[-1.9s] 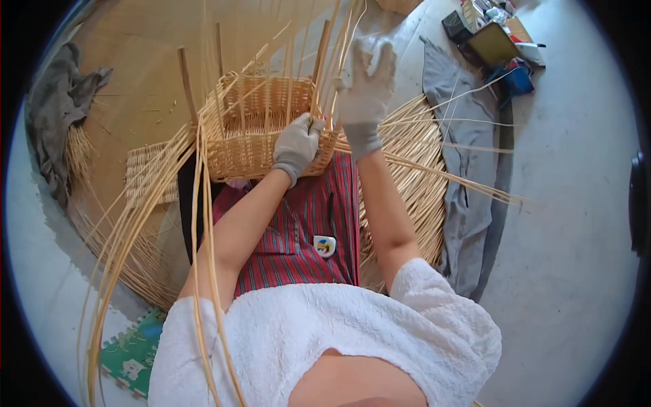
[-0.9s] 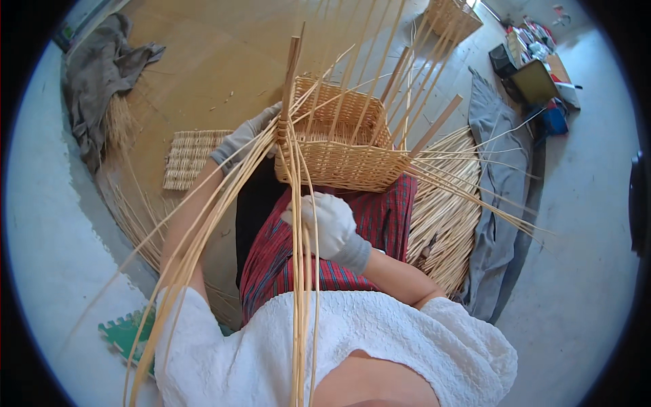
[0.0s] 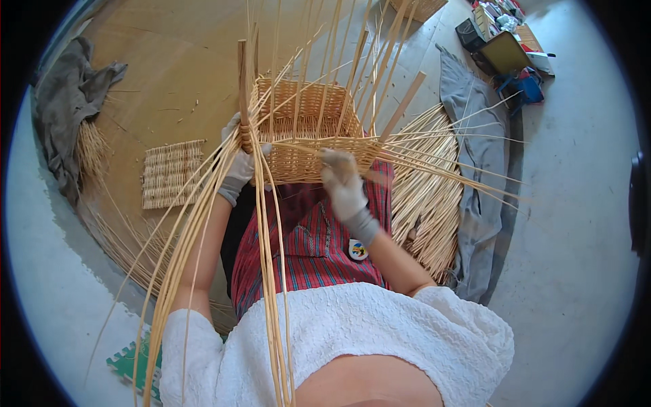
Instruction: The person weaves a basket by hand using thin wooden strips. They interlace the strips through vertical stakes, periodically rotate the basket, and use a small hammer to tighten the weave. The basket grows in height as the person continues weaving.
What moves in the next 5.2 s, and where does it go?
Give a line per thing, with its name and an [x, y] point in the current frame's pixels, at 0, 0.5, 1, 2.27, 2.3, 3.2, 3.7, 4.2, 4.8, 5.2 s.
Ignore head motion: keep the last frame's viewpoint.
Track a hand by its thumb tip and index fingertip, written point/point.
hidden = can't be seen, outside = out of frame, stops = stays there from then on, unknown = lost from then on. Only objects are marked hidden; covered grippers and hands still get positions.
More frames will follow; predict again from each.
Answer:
left hand: [269, 143]/[244, 114] [260, 136]/[240, 121] [299, 142]/[297, 145] [338, 130]/[331, 134] [340, 129]/[333, 132] [242, 173]/[243, 163] [275, 132]/[272, 130] [296, 128]/[288, 108] [335, 119]/[333, 107] [358, 126]/[352, 133]
right hand: [333, 170]/[330, 159] [294, 88]/[299, 55] [348, 143]/[351, 136] [391, 146]/[388, 137] [386, 154]/[381, 146] [257, 218]/[248, 218] [315, 100]/[316, 81] [360, 138]/[364, 134] [406, 148]/[407, 142] [437, 119]/[454, 109]

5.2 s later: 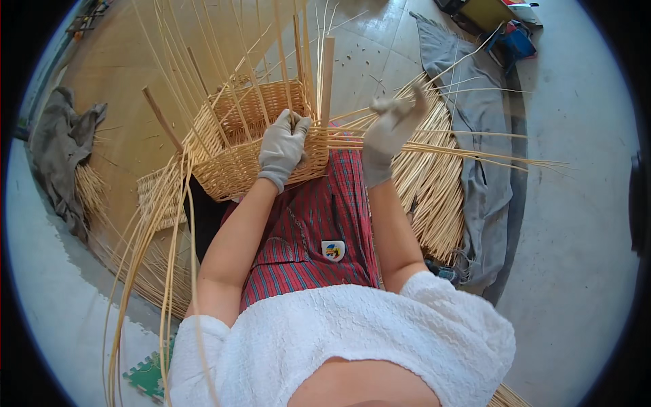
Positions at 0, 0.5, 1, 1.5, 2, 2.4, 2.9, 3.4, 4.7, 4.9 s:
partly woven wicker basket with upright stakes: [257, 140] [259, 141] [267, 132] [266, 138] [255, 141] [259, 135] [264, 135] [257, 140] [261, 140] [264, 135]
left hand: [311, 118]/[307, 127] [313, 151]/[316, 111] [265, 136]/[265, 120] [327, 116]/[321, 91] [200, 185]/[197, 180] [212, 162]/[206, 131] [225, 152]/[206, 132] [218, 164]/[199, 152] [299, 122]/[293, 124] [255, 163]/[243, 146]
right hand: [395, 92]/[417, 75] [403, 99]/[402, 84] [314, 116]/[323, 99] [319, 111]/[330, 104] [208, 225]/[201, 210] [255, 191]/[252, 190] [256, 117]/[249, 99] [303, 141]/[302, 135] [345, 145]/[343, 134] [253, 149]/[253, 131]

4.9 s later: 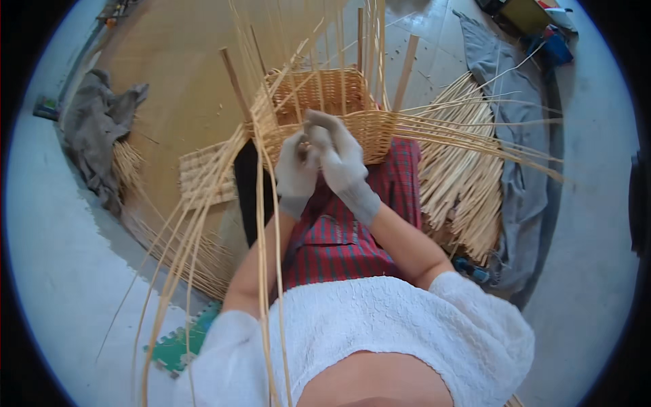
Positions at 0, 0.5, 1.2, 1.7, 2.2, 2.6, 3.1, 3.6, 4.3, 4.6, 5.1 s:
left hand: [310, 145]/[298, 128] [255, 153]/[247, 136] [265, 157]/[247, 140] [282, 123]/[276, 110] [308, 113]/[288, 90] [335, 109]/[328, 113] [362, 134]/[374, 110] [246, 170]/[245, 156] [280, 137]/[263, 115] [281, 132]/[259, 116] [272, 123]/[255, 110]
right hand: [314, 129]/[312, 113] [247, 80]/[260, 75] [286, 114]/[276, 120] [319, 107]/[318, 92] [380, 124]/[378, 116] [383, 95]/[392, 72] [396, 105]/[406, 86] [262, 202]/[255, 190] [369, 108]/[360, 109] [315, 133]/[306, 124] [295, 84]/[307, 51]

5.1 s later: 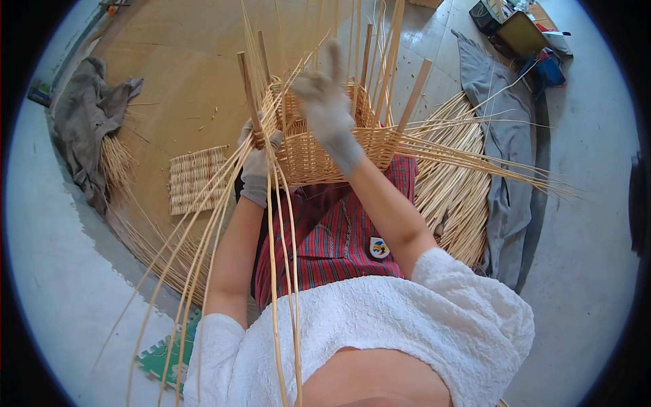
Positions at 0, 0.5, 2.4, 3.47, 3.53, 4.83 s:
partly woven wicker basket with upright stakes: [325, 134] [325, 133] [328, 137] [322, 135] [320, 134] [312, 135]
left hand: [277, 133]/[259, 118] [313, 130]/[309, 134] [275, 169]/[271, 165] [310, 123]/[305, 110] [325, 122]/[319, 117] [329, 138]/[341, 112]
right hand: [307, 96]/[323, 64] [358, 133]/[365, 120] [283, 229]/[271, 232] [383, 130]/[384, 125] [375, 129]/[377, 123] [339, 153]/[333, 131]

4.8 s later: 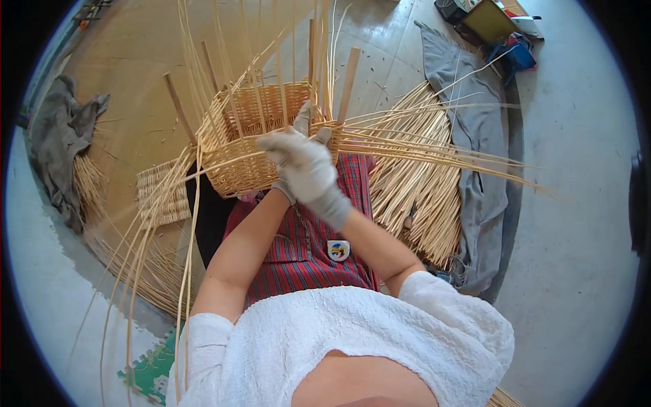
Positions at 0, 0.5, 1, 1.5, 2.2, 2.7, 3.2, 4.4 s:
partly woven wicker basket with upright stakes: [264, 137] [271, 131] [280, 134] [266, 134] [271, 134] [272, 136] [276, 133] [284, 132]
left hand: [282, 139]/[291, 112] [356, 75]/[352, 48] [217, 163]/[210, 165] [225, 153]/[224, 132] [235, 143]/[221, 131] [215, 153]/[201, 145] [268, 119]/[267, 130] [219, 160]/[211, 137]
right hand: [288, 154]/[279, 131] [335, 114]/[348, 115] [287, 146]/[295, 124] [270, 184]/[266, 180] [260, 112]/[251, 94] [320, 138]/[320, 131] [296, 89]/[309, 52] [213, 76]/[241, 80]

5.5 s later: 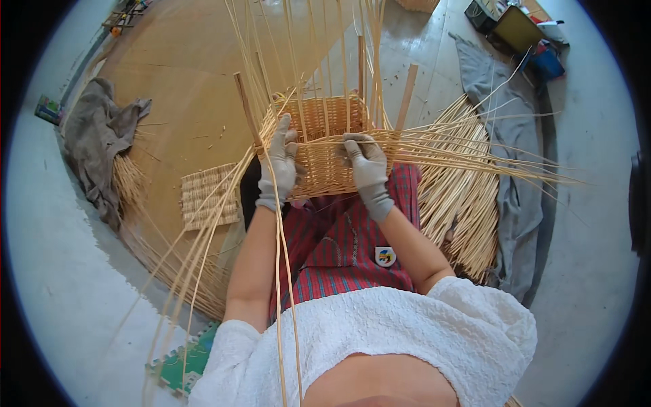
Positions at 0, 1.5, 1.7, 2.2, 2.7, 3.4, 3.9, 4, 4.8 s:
left hand: [290, 143]/[286, 123] [272, 166]/[266, 162] [263, 173]/[261, 171] [277, 159]/[277, 144] [280, 154]/[277, 143] [312, 135]/[310, 132] [329, 136]/[322, 110] [351, 165]/[358, 129] [270, 154]/[257, 146]
right hand: [348, 142]/[347, 135] [395, 137]/[407, 121] [288, 200]/[279, 188] [364, 145]/[358, 143] [343, 139]/[344, 113] [345, 165]/[346, 151] [384, 135]/[390, 115] [376, 111]/[374, 91] [292, 205]/[281, 195]

